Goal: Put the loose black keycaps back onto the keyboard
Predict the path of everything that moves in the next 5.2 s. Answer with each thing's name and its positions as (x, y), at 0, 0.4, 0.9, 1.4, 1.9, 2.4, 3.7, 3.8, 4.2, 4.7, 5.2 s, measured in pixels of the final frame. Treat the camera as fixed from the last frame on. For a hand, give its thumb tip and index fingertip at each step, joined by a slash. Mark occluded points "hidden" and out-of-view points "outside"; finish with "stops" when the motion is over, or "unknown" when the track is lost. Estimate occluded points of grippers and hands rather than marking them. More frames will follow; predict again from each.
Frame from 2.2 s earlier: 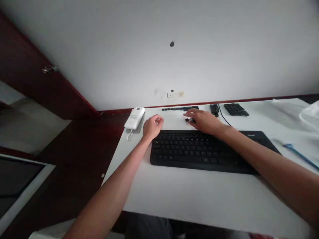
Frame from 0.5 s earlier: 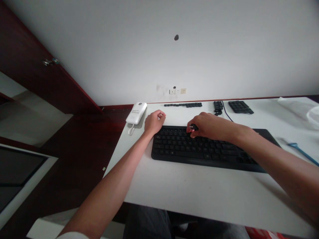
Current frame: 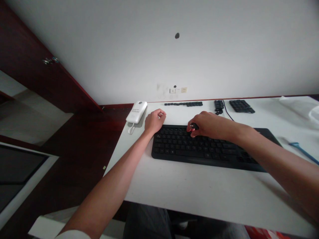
right hand: (193, 133)/(189, 132) (189, 131)/(188, 129) (188, 111)/(205, 118) (183, 114)/(200, 122) (181, 117)/(196, 125) (180, 118)/(196, 125) (182, 117)/(197, 124) (182, 117)/(197, 125) (182, 117)/(197, 125) (181, 118)/(197, 126) (187, 112)/(202, 120)

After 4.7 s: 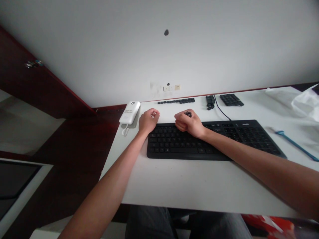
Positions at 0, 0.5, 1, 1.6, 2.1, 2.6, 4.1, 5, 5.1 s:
right hand: (172, 116)/(189, 123) (177, 109)/(193, 116) (173, 114)/(190, 122) (173, 113)/(190, 122) (191, 130)/(191, 130) (189, 131)/(192, 132) (190, 109)/(179, 102) (193, 113)/(183, 109) (195, 114)/(184, 110)

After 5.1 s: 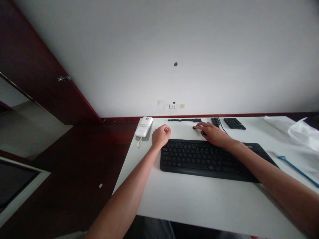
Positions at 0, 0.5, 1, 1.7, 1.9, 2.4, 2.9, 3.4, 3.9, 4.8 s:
small black keycap: hidden (198, 127) (198, 127) (201, 131) (205, 143) (198, 147) (198, 147) (197, 147) hidden hidden
right hand: (203, 133)/(193, 128) (230, 144)/(210, 141) (203, 129)/(195, 123) (203, 132)/(200, 131) (207, 144)/(204, 142) (200, 147)/(196, 146) (201, 147)/(196, 146) (200, 147)/(195, 146) (200, 131)/(202, 136) (196, 131)/(209, 139)

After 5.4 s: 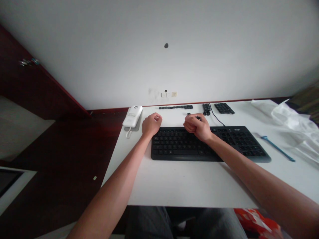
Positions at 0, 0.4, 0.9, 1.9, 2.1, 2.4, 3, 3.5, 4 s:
right hand: (185, 118)/(196, 127) (184, 118)/(197, 127) (185, 117)/(196, 127) (184, 119)/(196, 128) (184, 119)/(196, 128) (184, 119)/(197, 128) (195, 111)/(196, 114) (192, 117)/(189, 117) (191, 117)/(189, 115)

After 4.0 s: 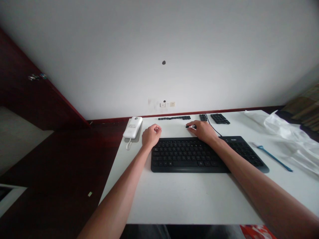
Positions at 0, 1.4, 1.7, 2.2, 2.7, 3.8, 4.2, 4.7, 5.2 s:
small black keycap: (187, 127) (193, 137) (193, 143) (192, 144) (192, 144) hidden hidden hidden hidden
right hand: (189, 128)/(187, 126) (195, 137)/(192, 136) (194, 144)/(191, 143) (194, 144)/(191, 143) (194, 144)/(191, 142) (193, 124)/(208, 134) (194, 136)/(194, 137) (195, 142)/(194, 143) (195, 141)/(194, 143)

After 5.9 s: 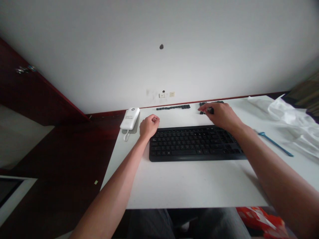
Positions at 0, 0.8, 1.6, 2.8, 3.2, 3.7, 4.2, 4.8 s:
right hand: (204, 111)/(199, 110) (202, 102)/(210, 112) (184, 118)/(198, 125) (185, 118)/(198, 125) (184, 120)/(197, 126) (183, 119)/(195, 127) (188, 100)/(184, 99) (190, 108)/(183, 107)

